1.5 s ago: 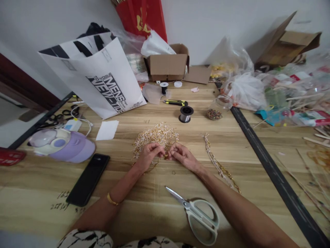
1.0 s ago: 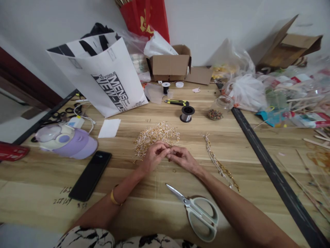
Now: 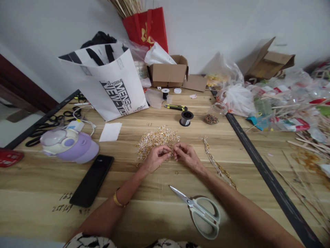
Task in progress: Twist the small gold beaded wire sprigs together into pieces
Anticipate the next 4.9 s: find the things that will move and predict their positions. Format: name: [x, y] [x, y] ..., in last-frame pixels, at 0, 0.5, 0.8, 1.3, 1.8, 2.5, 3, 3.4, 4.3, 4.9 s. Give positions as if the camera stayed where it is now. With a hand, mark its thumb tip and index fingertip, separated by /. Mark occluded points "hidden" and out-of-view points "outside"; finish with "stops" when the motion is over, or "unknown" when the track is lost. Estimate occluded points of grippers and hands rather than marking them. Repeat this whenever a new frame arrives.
scissors with pale handles: [196, 207] [196, 207] [196, 207] [197, 207] [202, 204] [195, 175] [187, 170] [188, 170] [189, 171] [189, 167]
short gold beaded strand: [169, 155] [168, 155] [168, 156] [165, 155] [169, 157] [168, 155] [169, 156] [170, 157] [169, 156] [164, 159]
left hand: [173, 156]/[172, 154] [171, 154]/[170, 155] [170, 155]/[170, 156] [168, 154]/[168, 154] [172, 155]/[171, 156] [173, 152]/[172, 154] [176, 155]/[173, 157] [176, 155]/[174, 158] [175, 154]/[172, 156] [169, 149]/[167, 151]
right hand: [175, 148]/[175, 153] [174, 146]/[174, 151] [176, 149]/[175, 149] [206, 215]/[193, 199] [209, 216]/[196, 195] [193, 180]/[183, 170] [183, 172]/[178, 168] [184, 173]/[180, 172] [186, 174]/[181, 170] [188, 173]/[185, 159]

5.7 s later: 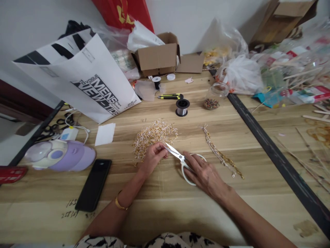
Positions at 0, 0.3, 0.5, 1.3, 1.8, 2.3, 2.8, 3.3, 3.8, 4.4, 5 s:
scissors with pale handles: [186, 162] [186, 162] [186, 163] [192, 183] [187, 191] stops
short gold beaded strand: [162, 156] [163, 156] [163, 157] [154, 165] [157, 162] [160, 157] [160, 157] [155, 164] [148, 166] [149, 166] [146, 167]
left hand: [169, 150]/[168, 151] [170, 151]/[169, 152] [170, 151]/[169, 153] [166, 146]/[164, 148] [169, 149]/[165, 149] [167, 149]/[165, 148] [167, 149]/[163, 150] [165, 151]/[167, 150] [158, 149]/[157, 147] [157, 149]/[159, 150] [154, 157]/[151, 160]
right hand: [185, 168]/[181, 153] [186, 168]/[182, 154] [186, 169]/[183, 155] [194, 188]/[184, 179] [187, 189]/[186, 187] [166, 153]/[168, 155] [171, 151]/[171, 154] [174, 146]/[176, 151] [175, 144]/[177, 149] [176, 141]/[177, 146] [174, 142]/[175, 144]

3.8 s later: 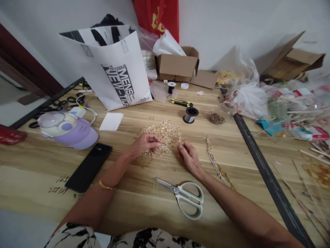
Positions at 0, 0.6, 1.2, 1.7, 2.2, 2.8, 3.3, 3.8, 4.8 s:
short gold beaded strand: [149, 160] [148, 160] [144, 160] [141, 163] [147, 166] [142, 164] [141, 164] [137, 163] [127, 161]
left hand: [163, 145]/[161, 144] [162, 146]/[163, 147] [156, 153]/[153, 156] [145, 160]/[143, 162] [148, 166]/[148, 169] [137, 160]/[138, 158] [135, 160]/[134, 163] unknown
right hand: [180, 145]/[180, 151] [181, 142]/[181, 148] [179, 144]/[179, 146] [172, 156]/[169, 157] [168, 163]/[166, 162] [168, 162]/[167, 163] [168, 162]/[167, 163] [168, 164]/[167, 165] [169, 159]/[171, 162]

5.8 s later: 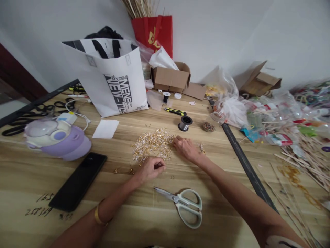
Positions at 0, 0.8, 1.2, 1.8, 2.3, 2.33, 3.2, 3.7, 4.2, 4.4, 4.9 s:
right hand: [175, 144]/[176, 145] [177, 153]/[176, 155] [174, 156]/[173, 157] [172, 178]/[169, 180] [174, 165]/[173, 168] [173, 165]/[173, 168] [173, 171]/[173, 173] stops

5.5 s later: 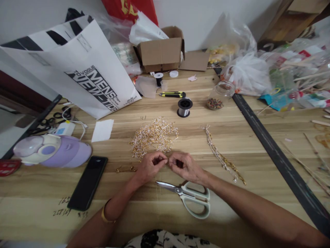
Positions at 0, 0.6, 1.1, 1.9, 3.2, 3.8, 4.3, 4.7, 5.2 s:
left hand: [167, 161]/[167, 163] [167, 161]/[167, 163] [167, 161]/[167, 164] [167, 159]/[166, 165] [168, 161]/[168, 164] [168, 166]/[170, 163] [168, 165]/[169, 168] [166, 171]/[168, 173] [173, 162]/[167, 165]
right hand: [171, 165]/[171, 168] [170, 163]/[171, 165] [170, 162]/[171, 165] [169, 163]/[169, 164] [171, 161]/[171, 162] [173, 155]/[174, 157] [173, 153]/[175, 155] [171, 157]/[173, 159] [172, 161]/[169, 163]

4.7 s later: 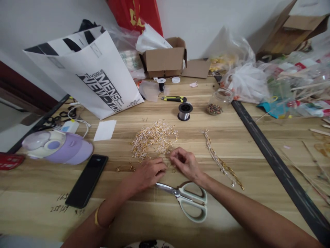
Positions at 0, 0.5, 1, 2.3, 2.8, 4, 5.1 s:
left hand: [164, 172]/[166, 174] [171, 163]/[165, 166] [170, 158]/[166, 162] [168, 158]/[166, 162] [168, 158]/[166, 162] [169, 152]/[169, 154] [169, 154]/[169, 156]

